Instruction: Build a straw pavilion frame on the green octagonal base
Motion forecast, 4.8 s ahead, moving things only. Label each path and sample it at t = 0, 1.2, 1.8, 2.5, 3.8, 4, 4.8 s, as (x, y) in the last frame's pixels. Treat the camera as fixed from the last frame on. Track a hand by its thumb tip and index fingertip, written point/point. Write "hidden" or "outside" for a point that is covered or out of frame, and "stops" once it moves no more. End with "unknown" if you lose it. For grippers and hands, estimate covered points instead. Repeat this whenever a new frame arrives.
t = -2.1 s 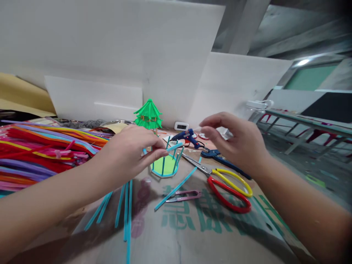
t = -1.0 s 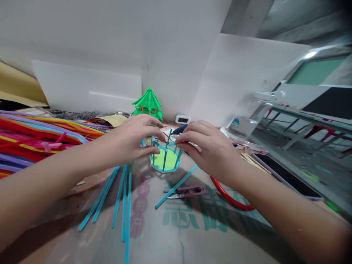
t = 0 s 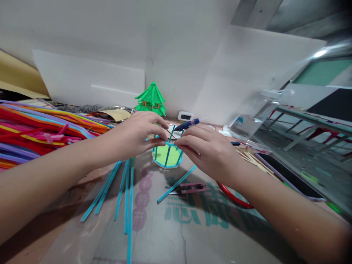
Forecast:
right hand: (180, 144)/(176, 148) (180, 145)/(174, 145) (189, 141)/(187, 138) (183, 140)/(177, 144) stops

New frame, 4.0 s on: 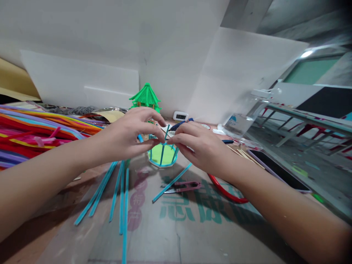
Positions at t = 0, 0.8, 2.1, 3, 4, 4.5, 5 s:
blue hot glue gun: (181, 125) (181, 125) (181, 125) (181, 125) (185, 126) (222, 110) (226, 140)
light blue straw strip for the railing: (164, 142) (164, 143) (170, 142) (156, 147) (161, 145) (162, 147) (169, 150)
left hand: (159, 140)/(164, 144) (164, 137)/(163, 138) (168, 141)/(164, 135) (166, 156)/(167, 136) (168, 149)/(168, 142) (170, 154)/(167, 145) (167, 148)/(164, 148)
right hand: (177, 140)/(166, 145) (176, 141)/(168, 146) (184, 132)/(181, 128) (167, 164)/(165, 169) (184, 133)/(187, 133) (207, 123)/(202, 124) (217, 148)/(208, 153)

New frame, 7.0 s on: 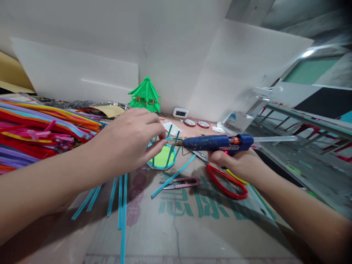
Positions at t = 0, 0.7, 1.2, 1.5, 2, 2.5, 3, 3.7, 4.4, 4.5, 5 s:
blue hot glue gun: (218, 144) (219, 143) (230, 134) (236, 103) (184, 120) stops
left hand: (165, 141)/(161, 140) (165, 141)/(160, 140) (165, 139)/(162, 141) (165, 135)/(162, 136) (161, 123)/(160, 121) (161, 124)/(160, 124) (168, 146)/(168, 136) (161, 141)/(162, 144) (162, 142)/(164, 144) (162, 142)/(164, 144) (164, 144)/(167, 141)
right hand: (204, 150)/(213, 161) (206, 151)/(216, 161) (218, 144)/(211, 158) (217, 117)/(211, 120) (182, 125)/(184, 129) (199, 124)/(203, 129) (176, 158)/(173, 155) (167, 159)/(164, 162) stops

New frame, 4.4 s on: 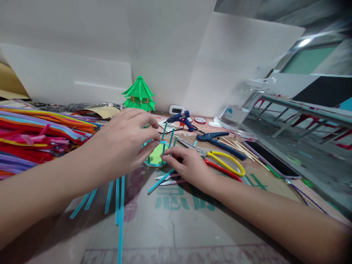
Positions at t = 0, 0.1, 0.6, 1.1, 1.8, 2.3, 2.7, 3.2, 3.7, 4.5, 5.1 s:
light blue straw strip for the railing: (161, 142) (161, 143) (160, 143) (164, 144) (158, 142) (152, 141) (153, 142) (153, 141) (155, 141) (163, 144) (157, 145)
left hand: (154, 139)/(158, 142) (155, 140)/(157, 141) (156, 141)/(160, 138) (156, 141)/(161, 141) (158, 142)/(162, 138) (147, 136)/(149, 139) (148, 139)/(148, 141) (150, 137)/(148, 141) (159, 142)/(162, 137) (161, 143)/(164, 143) (161, 144)/(165, 143)

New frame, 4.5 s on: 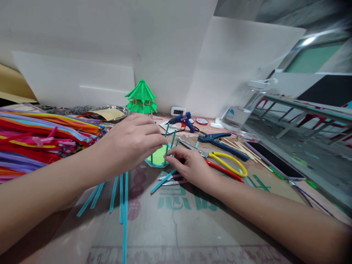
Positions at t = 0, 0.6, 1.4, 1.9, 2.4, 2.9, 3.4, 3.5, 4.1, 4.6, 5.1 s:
pink thread snips: (174, 180) (174, 180) (174, 180) (176, 175) (187, 141) (177, 148) (175, 146) stops
light blue straw strip for the railing: (165, 145) (159, 146) (156, 142) (157, 141) (163, 142) (160, 142) stops
left hand: (164, 144)/(166, 144) (163, 145)/(167, 144) (159, 128)/(149, 130) (160, 132)/(151, 133) (163, 140)/(159, 134) (169, 149)/(166, 142) (166, 146)/(165, 143) (167, 146)/(165, 142) (165, 145)/(165, 143) stops
right hand: (166, 158)/(164, 159) (166, 158)/(164, 159) (194, 129)/(199, 138) (183, 180)/(179, 178) (194, 147)/(189, 155) (178, 152)/(180, 156) (175, 152)/(177, 157) (174, 153)/(176, 157) stops

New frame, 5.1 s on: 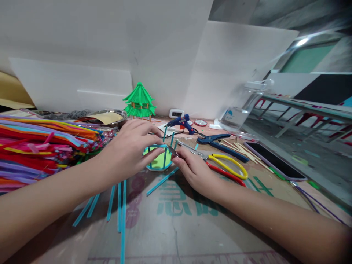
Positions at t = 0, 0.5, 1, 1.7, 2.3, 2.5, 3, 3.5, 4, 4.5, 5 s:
pink thread snips: (172, 150) (173, 151) (173, 151) (173, 152) (175, 150) (178, 174) (168, 195) stops
light blue straw strip for the railing: (157, 146) (157, 146) (157, 146) (157, 146) (154, 145) (143, 140) (132, 138) (135, 142) (135, 141) (136, 140) (139, 141)
left hand: (163, 148)/(161, 147) (163, 149)/(161, 147) (163, 149)/(161, 147) (163, 149)/(161, 147) (163, 148)/(161, 140) (146, 123)/(152, 126) (147, 140)/(149, 144) (148, 143)/(146, 149) (148, 144)/(151, 145) (149, 144)/(152, 145) (154, 146)/(156, 140)
right hand: (172, 156)/(174, 162) (173, 156)/(172, 160) (173, 157)/(173, 163) (172, 158)/(172, 162) (174, 158)/(173, 161) (172, 180)/(167, 170) (170, 169)/(172, 171) stops

